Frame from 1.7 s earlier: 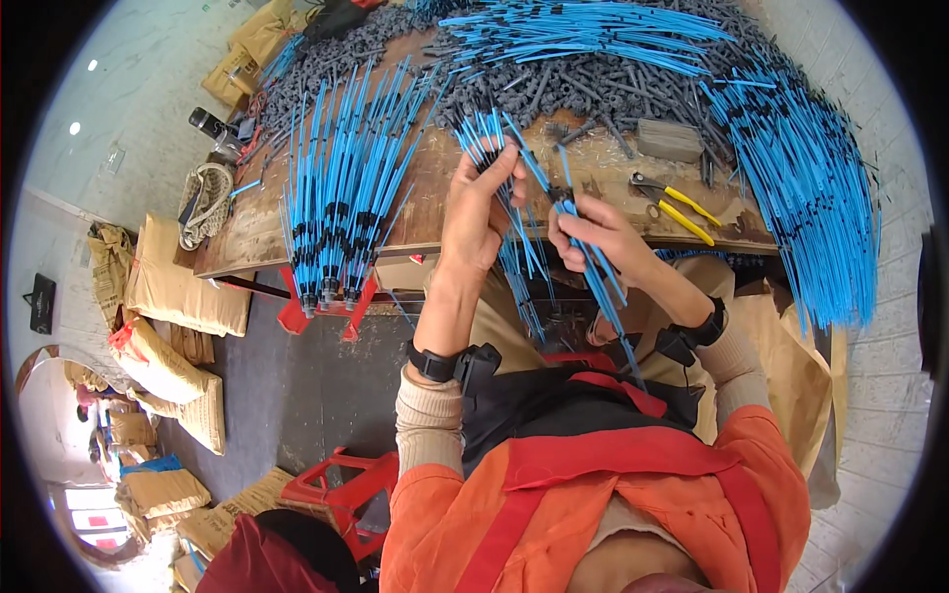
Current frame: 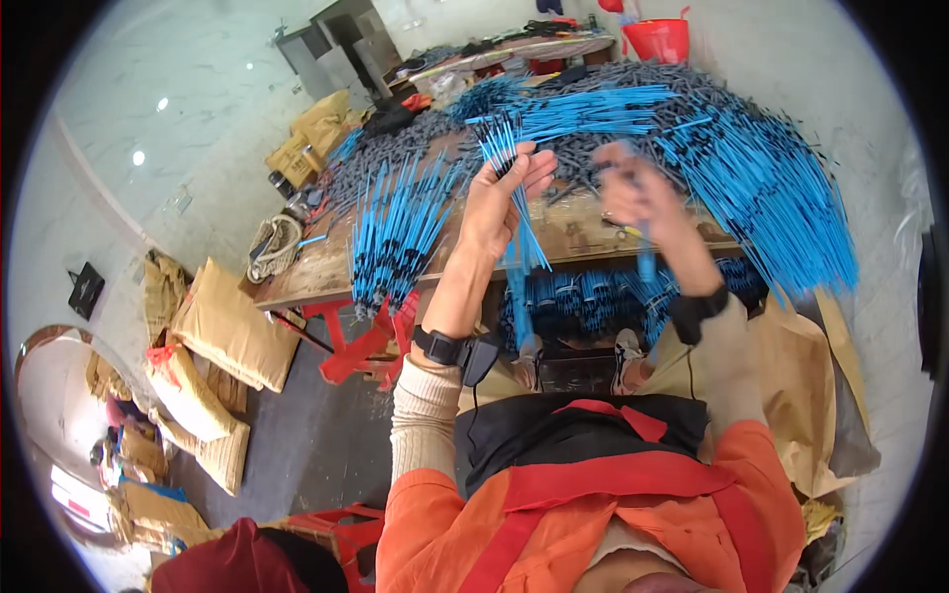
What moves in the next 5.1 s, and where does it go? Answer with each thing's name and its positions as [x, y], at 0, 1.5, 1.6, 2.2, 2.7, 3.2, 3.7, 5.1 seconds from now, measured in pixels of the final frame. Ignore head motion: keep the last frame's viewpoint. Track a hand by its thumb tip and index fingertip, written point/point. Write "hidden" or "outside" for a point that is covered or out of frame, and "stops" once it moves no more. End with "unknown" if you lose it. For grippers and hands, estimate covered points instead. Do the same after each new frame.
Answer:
bundle of blue umbrella ribs with black joints: [513, 187] [560, 320] [567, 304] [570, 262] [582, 302] [581, 310] stops
left hand: [526, 157]/[532, 145] [578, 330]/[588, 315] [581, 313]/[592, 298] [580, 256]/[590, 255] [591, 292]/[603, 297] [590, 304]/[602, 309] stops
right hand: [625, 155]/[595, 162] [620, 297]/[621, 299] [639, 241]/[641, 244] [648, 187]/[645, 183] [649, 184]/[647, 179] [633, 216]/[628, 211] [617, 293]/[593, 271] [618, 293]/[599, 268]

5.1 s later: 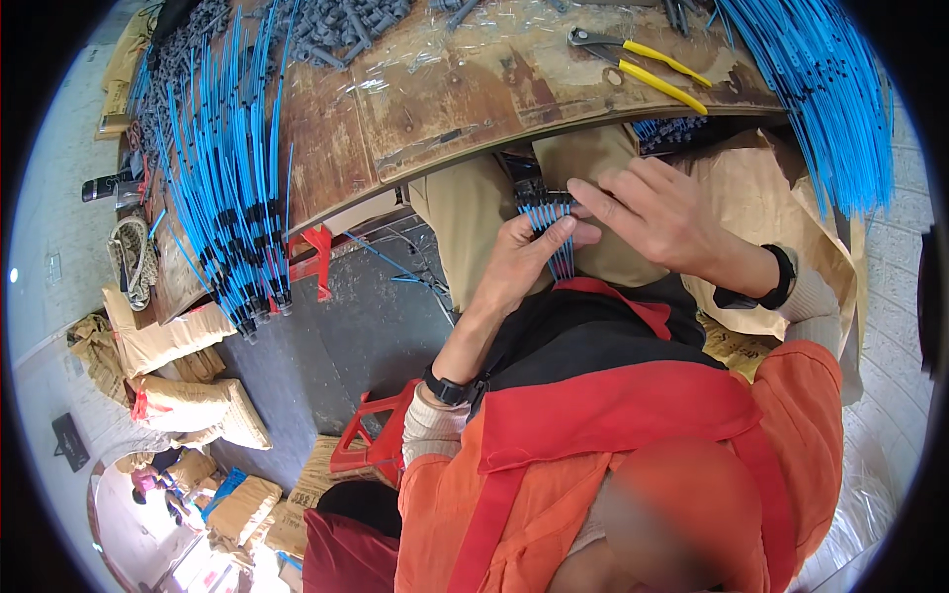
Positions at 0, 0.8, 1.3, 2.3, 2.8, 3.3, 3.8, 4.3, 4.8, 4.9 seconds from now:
bundle of blue umbrella ribs with black joints: [552, 227] [555, 227] [556, 230] [560, 236] [559, 234] [522, 153] [518, 126] [501, 136] stops
thin metal wire: [558, 193] [550, 189] [544, 193] [544, 198] [542, 199] [524, 130] [513, 108] hidden hidden hidden
thin metal wire: hidden hidden hidden hidden hidden hidden hidden hidden [580, 114] [563, 128]
right hand: [617, 216]/[581, 184] [606, 198]/[575, 182] [596, 204]/[564, 188] [593, 195]/[563, 186] [582, 196]/[559, 192] outside outside outside [609, 100]/[571, 66] [609, 110]/[559, 78]

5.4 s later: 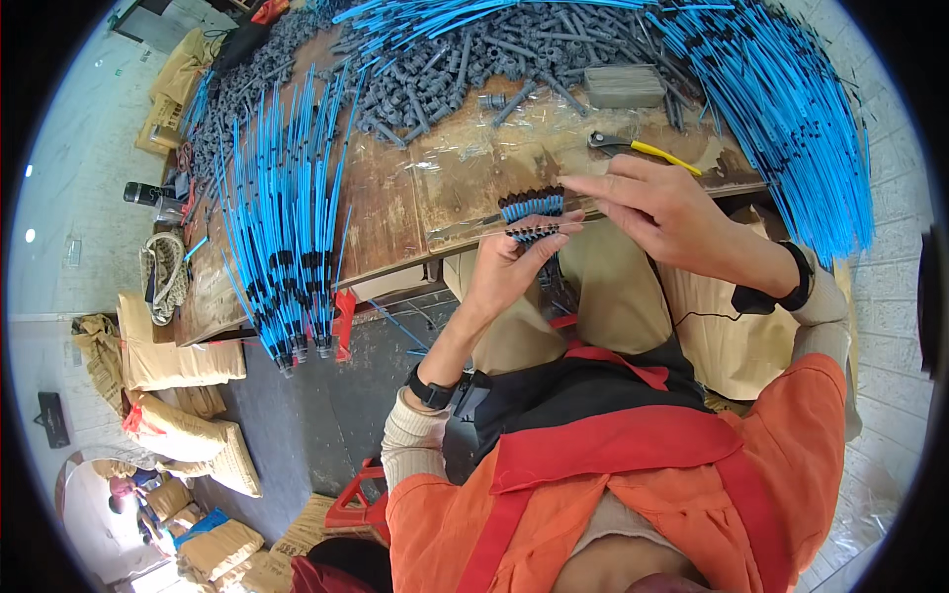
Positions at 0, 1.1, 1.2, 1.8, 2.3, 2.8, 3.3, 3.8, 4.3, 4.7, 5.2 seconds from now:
thin metal wire: [564, 218] [551, 217] [550, 217] [544, 215] [527, 217] [531, 216] [534, 215] [535, 217] [535, 216] [542, 212] [544, 214]
right hand: [614, 210]/[572, 179] [614, 206]/[568, 172] [614, 205]/[569, 171] [612, 189]/[577, 169] [598, 191]/[571, 168] [600, 196]/[565, 173] [602, 194]/[564, 175] [600, 196]/[560, 175] [584, 201]/[543, 176] [625, 178]/[596, 164] [629, 167]/[599, 160]

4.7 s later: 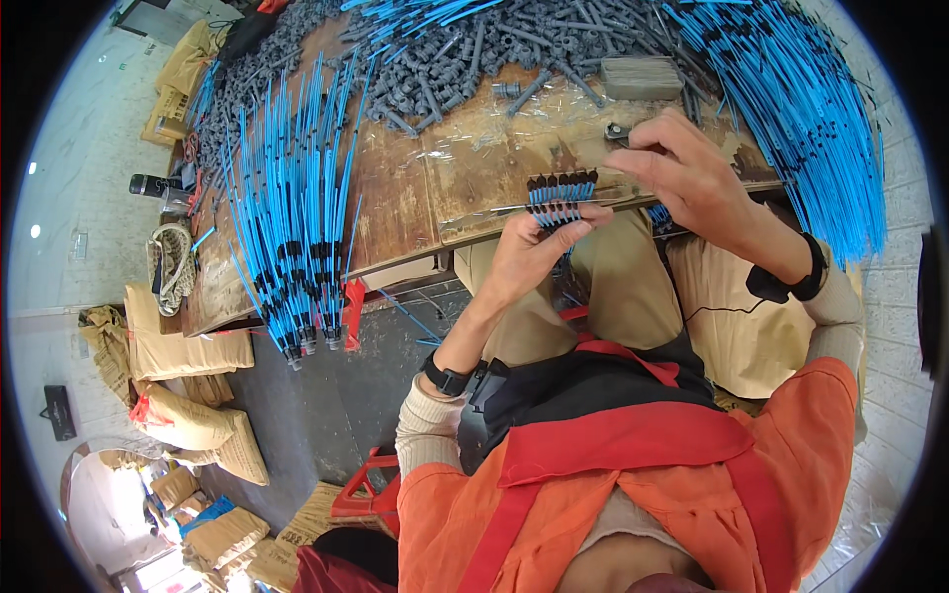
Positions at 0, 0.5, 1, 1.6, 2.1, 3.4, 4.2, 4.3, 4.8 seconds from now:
bundle of blue umbrella ribs with black joints: [560, 203] [563, 203] [563, 202] [563, 244] [552, 276] [547, 230] [541, 226] stops
thin metal wire: hidden hidden hidden hidden [554, 293] [553, 258] [549, 267] [547, 268] [556, 277]
thin metal wire: [559, 205] [561, 206] [560, 205] hidden hidden hidden [544, 244] [540, 244] [549, 248]
thin metal wire: hidden hidden hidden hidden hidden hidden hidden [632, 57] [562, 130]
left hand: [584, 225]/[598, 211] [585, 228]/[599, 213] [587, 225]/[600, 208] [601, 164]/[600, 89] [577, 318]/[590, 294] [557, 241]/[563, 192] [551, 244]/[558, 197] stops
right hand: [646, 172]/[617, 158] [650, 161]/[621, 153] [621, 168]/[595, 154] [624, 225]/[539, 262] [578, 279]/[540, 243] [561, 257]/[541, 250] [649, 64]/[648, 59] [642, 64]/[640, 59] [579, 142]/[573, 135]

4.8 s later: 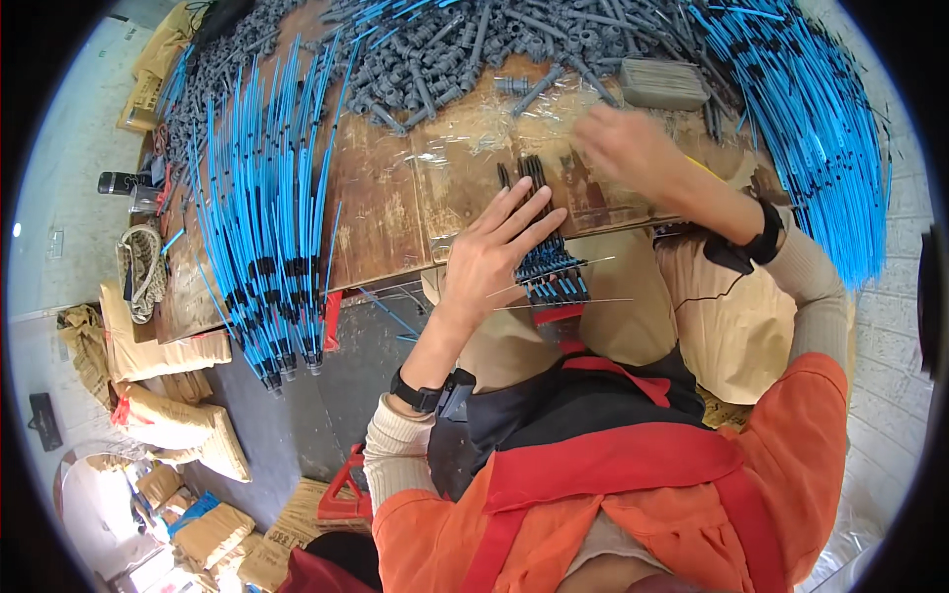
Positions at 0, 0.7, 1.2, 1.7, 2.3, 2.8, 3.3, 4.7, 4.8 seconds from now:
bundle of blue umbrella ribs with black joints: [543, 249] [546, 250] [548, 248] [546, 246] [546, 240] [546, 239] [543, 237] [592, 263] [583, 262]
thin metal wire: [560, 302] [566, 307] [567, 297] [571, 289] [575, 279] [570, 269] [572, 267] hidden hidden
thin metal wire: [553, 270] [558, 274] [558, 265] [557, 265] [559, 256] [557, 251] [555, 249] hidden hidden
thin metal wire: [571, 135] [557, 159] [545, 156] [523, 158] [523, 160] [523, 160] [520, 161] hidden hidden
left hand: [552, 264]/[560, 212] [552, 270]/[563, 209] [554, 269]/[565, 204] [555, 270]/[571, 200] [558, 274]/[579, 206] [544, 270]/[580, 206] [556, 266]/[577, 209] [596, 284]/[593, 248] [597, 293]/[595, 260]
right hand: [589, 149]/[583, 141] [593, 180]/[565, 156] [578, 165]/[556, 148] [554, 171]/[532, 152] [556, 160]/[531, 149] [556, 160]/[530, 148] [549, 166]/[524, 151] [583, 294]/[564, 263] [577, 281]/[559, 259]

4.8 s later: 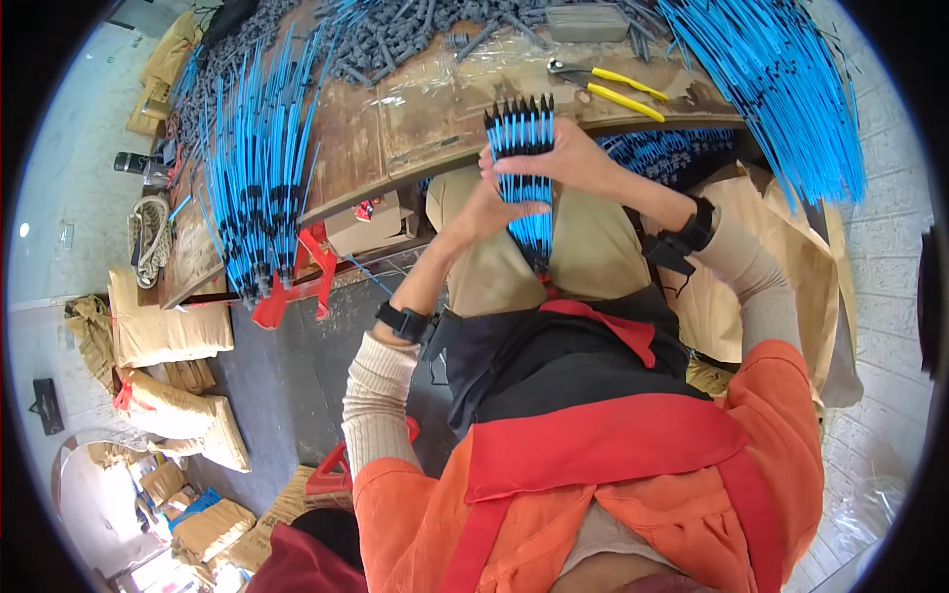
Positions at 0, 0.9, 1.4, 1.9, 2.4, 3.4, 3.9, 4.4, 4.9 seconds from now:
bundle of blue umbrella ribs with black joints: [523, 170] [532, 158] [521, 160] [518, 155] [515, 151] [514, 156] [513, 158] [504, 162] [504, 160]
gray plastic umbrella hub: [457, 40] [454, 81] [458, 99] [463, 95] [464, 94] [461, 95] stops
left hand: [548, 210]/[546, 183] [442, 84]/[448, 73] [452, 104]/[450, 83] [452, 101]/[451, 81] [451, 103]/[450, 81] [474, 115]/[453, 88] [471, 117]/[452, 88] [456, 115]/[438, 89] [454, 116]/[443, 91]
right hand: [505, 169]/[491, 157] [513, 167]/[503, 155] [499, 159]/[489, 149] [495, 154]/[488, 147] [493, 149]/[486, 141] [489, 158]/[482, 152] [490, 158]/[483, 147] [501, 152]/[499, 138] [496, 146]/[493, 136]

